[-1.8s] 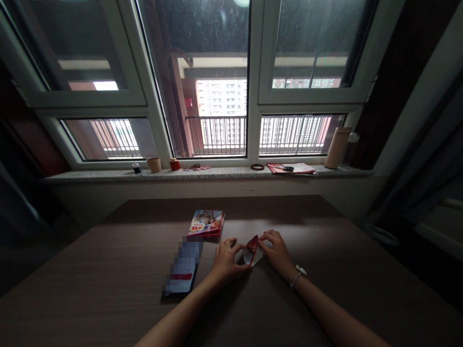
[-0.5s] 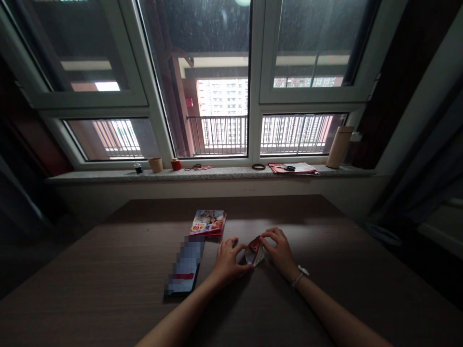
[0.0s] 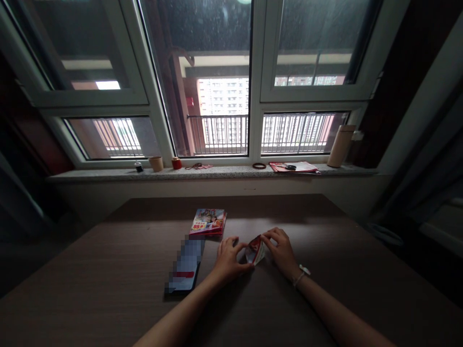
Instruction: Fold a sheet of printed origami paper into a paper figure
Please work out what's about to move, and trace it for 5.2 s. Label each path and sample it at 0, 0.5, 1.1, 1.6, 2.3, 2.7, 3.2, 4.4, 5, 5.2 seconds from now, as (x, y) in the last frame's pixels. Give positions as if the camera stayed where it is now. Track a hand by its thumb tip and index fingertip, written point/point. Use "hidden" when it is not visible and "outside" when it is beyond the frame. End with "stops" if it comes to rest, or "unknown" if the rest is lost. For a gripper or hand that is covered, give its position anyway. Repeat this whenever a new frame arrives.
left hand: (251, 267)/(249, 247) (252, 267)/(250, 247) (252, 268)/(250, 247) (252, 267)/(249, 248) (250, 265)/(247, 247) (250, 264)/(246, 247) (247, 256)/(251, 247) stops
right hand: (262, 236)/(261, 239) (263, 236)/(264, 239) (264, 235)/(263, 237) (262, 236)/(261, 239) (261, 240)/(260, 245) (262, 243)/(261, 247) (264, 240)/(261, 244) (258, 247)/(256, 250) (252, 258)/(256, 252) (252, 259)/(256, 252)

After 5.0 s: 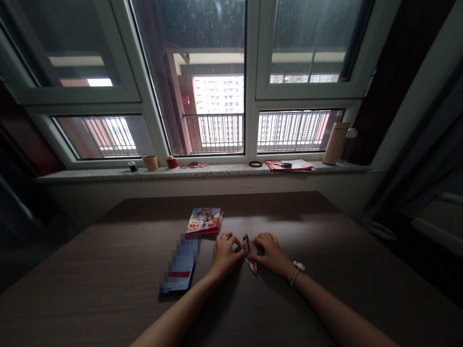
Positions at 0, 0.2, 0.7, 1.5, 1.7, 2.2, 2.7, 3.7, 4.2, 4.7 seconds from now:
right hand: (248, 256)/(253, 250) (248, 258)/(252, 250) (247, 258)/(250, 246) (254, 276)/(249, 243) (254, 248)/(254, 249) (253, 247)/(254, 242) (253, 241)/(252, 242) (252, 245)/(253, 247) (252, 248)/(252, 249) (252, 250)/(252, 251)

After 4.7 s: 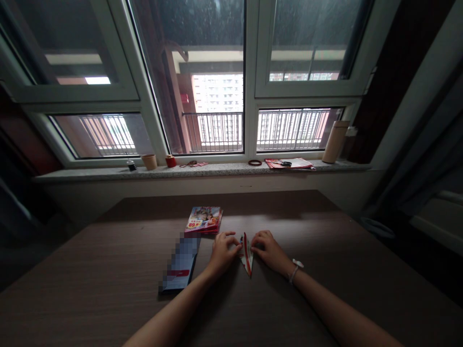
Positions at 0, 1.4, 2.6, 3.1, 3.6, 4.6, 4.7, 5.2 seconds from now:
folded printed origami paper: (247, 254) (250, 265) (247, 264) (247, 268) stops

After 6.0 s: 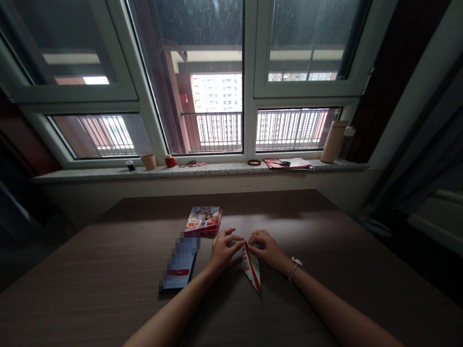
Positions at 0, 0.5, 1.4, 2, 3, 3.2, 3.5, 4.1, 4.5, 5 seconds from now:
folded printed origami paper: (251, 266) (251, 253) (248, 251) stops
right hand: (247, 247)/(249, 249) (253, 238)/(253, 240) (253, 251)/(252, 254) (249, 248)/(249, 247) (251, 247)/(248, 244) (253, 247)/(248, 245) (254, 247)/(248, 245) (248, 248)/(248, 244) (248, 247)/(247, 244) (252, 248)/(248, 246)

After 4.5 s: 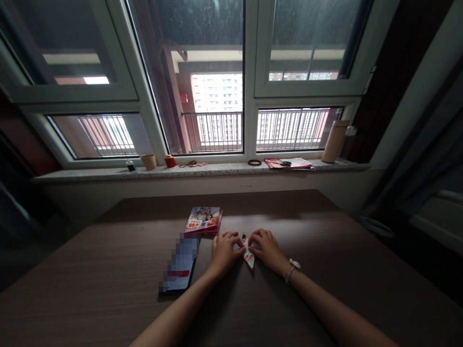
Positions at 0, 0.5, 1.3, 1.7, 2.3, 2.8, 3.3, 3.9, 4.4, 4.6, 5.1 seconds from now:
left hand: (244, 249)/(243, 248) (242, 250)/(244, 246) (246, 260)/(245, 250) (243, 251)/(243, 247) (246, 255)/(243, 247) (247, 264)/(243, 246) (243, 255)/(243, 246) (241, 251)/(242, 246) (246, 263)/(243, 245) (246, 267)/(242, 247) (238, 252)/(240, 246)
right hand: (249, 248)/(248, 245) (253, 249)/(249, 247) (252, 257)/(251, 252) (250, 249)/(248, 245) (249, 253)/(249, 245) (250, 255)/(249, 245) (249, 265)/(250, 245) (250, 250)/(250, 246) (250, 258)/(250, 245) (250, 261)/(250, 245) (249, 266)/(249, 244)

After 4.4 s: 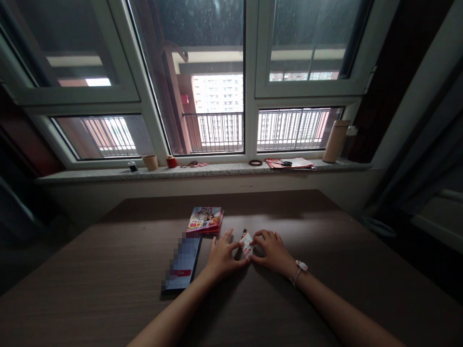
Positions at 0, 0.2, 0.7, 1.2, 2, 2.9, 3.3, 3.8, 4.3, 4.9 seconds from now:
left hand: (247, 262)/(244, 245) (247, 266)/(243, 246) (239, 252)/(242, 246) (239, 247)/(241, 245) (240, 252)/(241, 247) (246, 272)/(242, 250) (243, 262)/(243, 250) (241, 257)/(243, 247) (241, 255)/(242, 247) (241, 245)/(241, 245)
right hand: (252, 258)/(252, 245) (251, 261)/(251, 245) (250, 266)/(250, 244) (253, 246)/(249, 246) (251, 255)/(250, 246) (252, 267)/(250, 246) (251, 272)/(250, 246) (256, 258)/(250, 247) (254, 253)/(251, 248) (253, 245)/(252, 247)

